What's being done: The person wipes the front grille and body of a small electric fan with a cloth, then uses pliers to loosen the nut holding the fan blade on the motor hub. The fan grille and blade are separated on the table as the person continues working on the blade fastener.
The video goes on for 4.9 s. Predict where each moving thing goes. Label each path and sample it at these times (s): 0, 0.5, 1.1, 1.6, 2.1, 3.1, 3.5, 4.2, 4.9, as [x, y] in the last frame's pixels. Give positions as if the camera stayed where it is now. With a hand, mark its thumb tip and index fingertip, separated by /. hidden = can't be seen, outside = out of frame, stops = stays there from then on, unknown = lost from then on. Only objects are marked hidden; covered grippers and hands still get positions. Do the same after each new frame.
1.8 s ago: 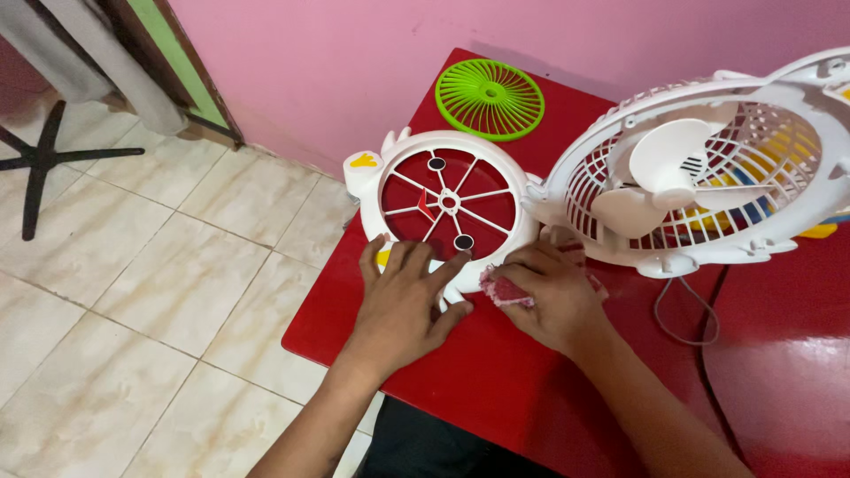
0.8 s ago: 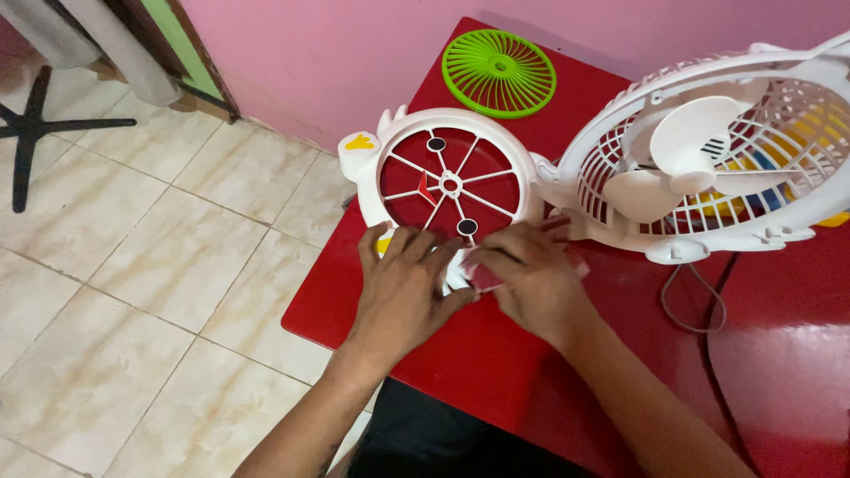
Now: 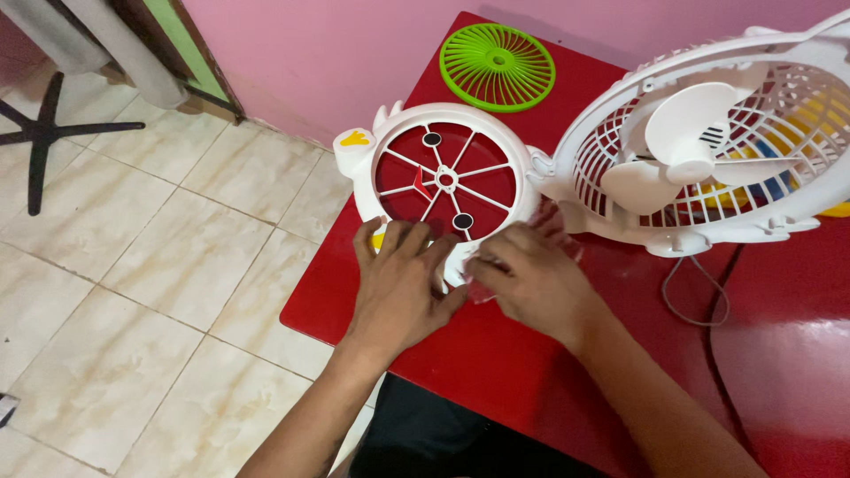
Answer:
white duck-shaped fan front grille: [446, 179] [444, 178] [432, 182] [435, 189] [435, 189] [437, 192] [436, 193] [432, 207] [432, 205]
red and white striped cloth: [529, 244] [526, 241] [524, 264] [527, 241] [517, 251] [516, 249] [521, 246] [529, 259] [517, 249]
left hand: [465, 292]/[455, 240] [467, 293]/[455, 240] [457, 293]/[438, 240] [474, 283]/[464, 242] [472, 282]/[464, 252] [468, 290]/[467, 247] [475, 283]/[470, 245] [455, 304]/[452, 254] [478, 306]/[470, 268]
right hand: [490, 283]/[472, 268] [492, 288]/[464, 271] [526, 279]/[508, 253] [517, 241]/[506, 222] [512, 266]/[493, 252] [500, 293]/[476, 275] [510, 295]/[492, 278] [509, 264]/[509, 253] [497, 270]/[498, 259]

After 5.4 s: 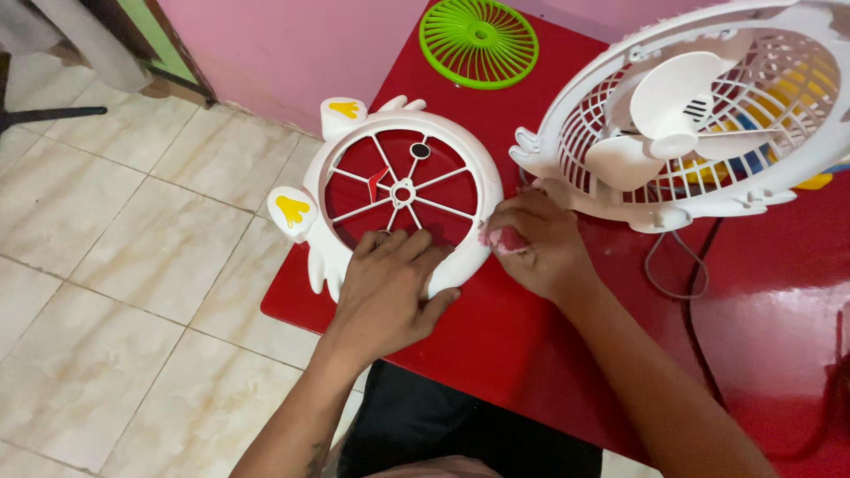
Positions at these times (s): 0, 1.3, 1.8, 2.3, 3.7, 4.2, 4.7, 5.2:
red and white striped cloth: [506, 239] [531, 202] [482, 252] [477, 240] [507, 257] [502, 246] [502, 247] [512, 245]
left hand: [451, 298]/[446, 253] [449, 321]/[410, 264] [433, 310]/[433, 268] [441, 303]/[430, 262] [428, 309]/[452, 253] [413, 314]/[447, 257] [408, 312]/[450, 253] [415, 315]/[454, 256]
right hand: [487, 240]/[493, 234] [533, 210]/[532, 178] [461, 300]/[436, 281] [464, 302]/[437, 278] [485, 335]/[447, 311] [462, 316]/[439, 296] [463, 320]/[435, 297] [472, 319]/[445, 300]

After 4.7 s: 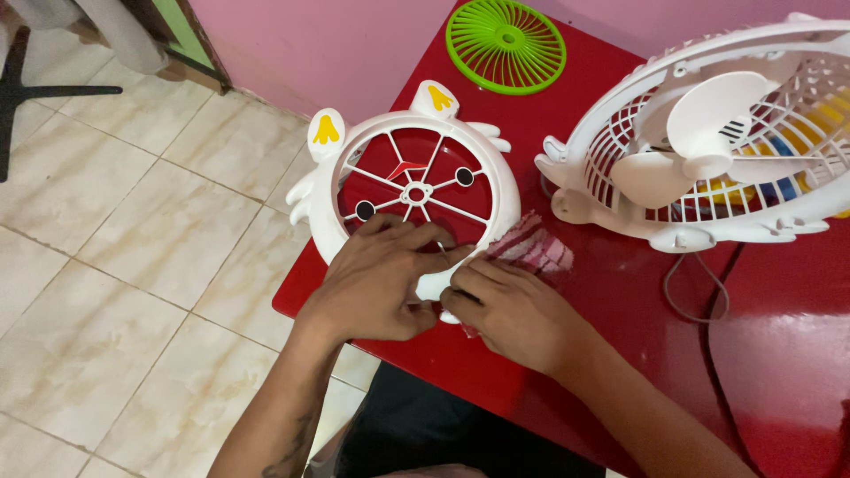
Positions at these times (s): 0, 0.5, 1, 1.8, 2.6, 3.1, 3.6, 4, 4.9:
white duck-shaped fan front grille: [416, 195] [416, 196] [421, 196] [426, 194] [407, 206] [432, 160] [416, 146] [445, 154] [435, 148]
red and white striped cloth: [521, 255] [532, 254] [540, 254] [522, 268] [530, 254] [485, 246] [470, 242] stops
left hand: [422, 316]/[468, 258] [428, 318]/[472, 262] [428, 320]/[474, 260] [444, 310]/[473, 262] [447, 315]/[449, 268] [404, 273]/[403, 232] [369, 218]/[278, 160] [400, 244]/[355, 191] [392, 242]/[358, 196]
right hand: [476, 327]/[450, 301] [485, 327]/[459, 306] [505, 330]/[468, 311] [499, 349]/[460, 336] [526, 265]/[509, 246] [483, 272]/[464, 242] [471, 265]/[440, 233] [474, 261]/[450, 230] [477, 254]/[456, 221]

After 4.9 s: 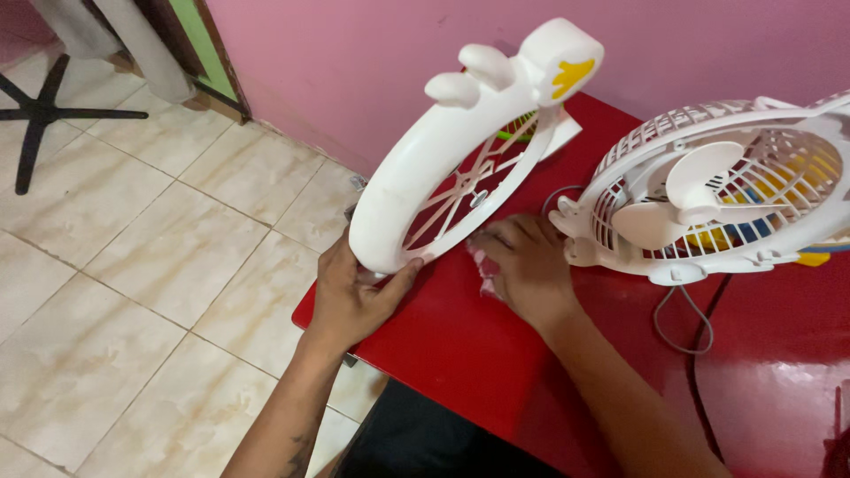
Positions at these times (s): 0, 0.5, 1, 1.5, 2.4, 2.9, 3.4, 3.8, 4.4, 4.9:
white duck-shaped fan front grille: [465, 179] [485, 188] [469, 184] [471, 182] [466, 175] [430, 137] [438, 163] [477, 172] stops
red and white striped cloth: [489, 266] [471, 261] [483, 260] [485, 257] [469, 254] [465, 257] [466, 260] [474, 257] [461, 266] [458, 269]
left hand: [419, 260]/[393, 216] [428, 265]/[393, 203] [416, 261]/[376, 203] [416, 258]/[377, 204] [405, 238]/[336, 186] [375, 229]/[376, 209] [402, 260]/[364, 212] [424, 266]/[405, 221] [423, 270]/[418, 234] [425, 267]/[417, 235]
right hand: [489, 279]/[473, 247] [476, 272]/[453, 240] [488, 273]/[469, 239] [493, 265]/[476, 235] [474, 263]/[454, 236] [471, 275]/[443, 244] [470, 276]/[446, 242] [476, 268]/[458, 236] [465, 275]/[442, 246] [461, 274]/[441, 247]

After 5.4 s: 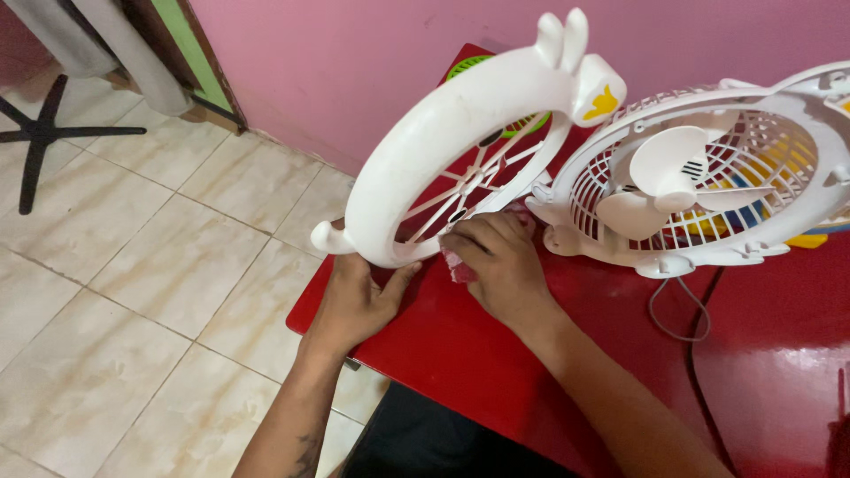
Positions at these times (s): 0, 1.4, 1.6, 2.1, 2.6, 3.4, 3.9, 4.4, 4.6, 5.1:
white duck-shaped fan front grille: [466, 170] [473, 153] [470, 149] [466, 151] [465, 152] [475, 158] [472, 156] [458, 159] [459, 162] [468, 165]
red and white striped cloth: [460, 260] [456, 248] [473, 239] [476, 239] [476, 239] [460, 255] [461, 253] [472, 238] [463, 249] [452, 255]
left hand: [417, 266]/[408, 230] [428, 244]/[378, 194] [427, 241]/[375, 193] [427, 243]/[373, 192] [424, 246]/[372, 195] [427, 250]/[378, 199] [428, 250]/[378, 195] [388, 240]/[329, 197] [393, 225]/[353, 207] [415, 254]/[414, 233]
right hand: [469, 270]/[443, 241] [461, 259]/[440, 229] [482, 245]/[466, 214] [488, 249]/[468, 214] [491, 256]/[469, 221] [470, 269]/[443, 231] [468, 266]/[441, 233] [483, 257]/[457, 219] [470, 262]/[442, 228] [457, 265]/[429, 234]

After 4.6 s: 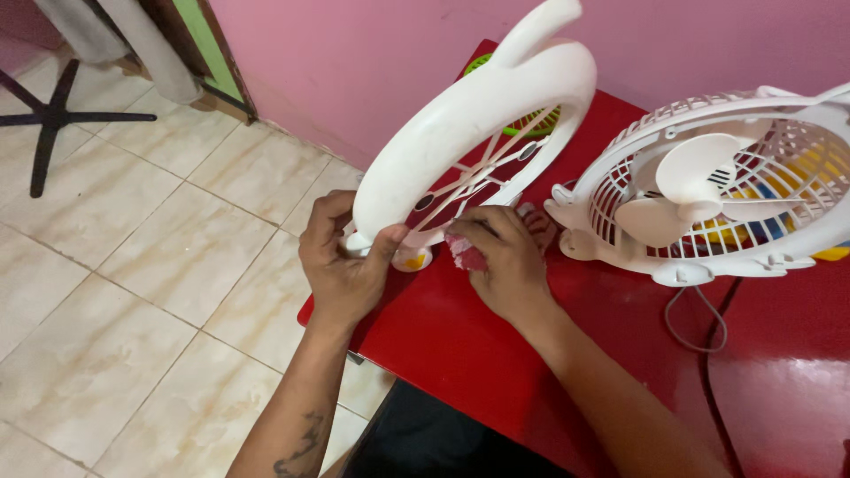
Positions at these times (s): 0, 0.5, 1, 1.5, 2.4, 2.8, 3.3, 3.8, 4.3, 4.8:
white duck-shaped fan front grille: [475, 163] [483, 166] [452, 157] [436, 176] [453, 203] [480, 194] [467, 187] stops
red and white striped cloth: [471, 250] [461, 255] [485, 232] [538, 260] [530, 276] [664, 324] [649, 302] [635, 298] [629, 298] [608, 302]
left hand: [405, 224]/[366, 204] [424, 253]/[424, 232] [394, 242]/[390, 227] [434, 270]/[449, 253] [418, 260]/[383, 193] [463, 222]/[432, 157] [583, 254]/[591, 157] [572, 252]/[586, 175] [565, 261]/[579, 179] [571, 261]/[591, 173]
right hand: [478, 263]/[452, 228] [465, 265]/[439, 234] [497, 241]/[490, 201] [563, 245]/[574, 217] [520, 281]/[525, 251] [657, 305]/[680, 291] [636, 316]/[640, 271] [620, 297]/[619, 269] [611, 295]/[606, 273] [577, 314]/[565, 282]

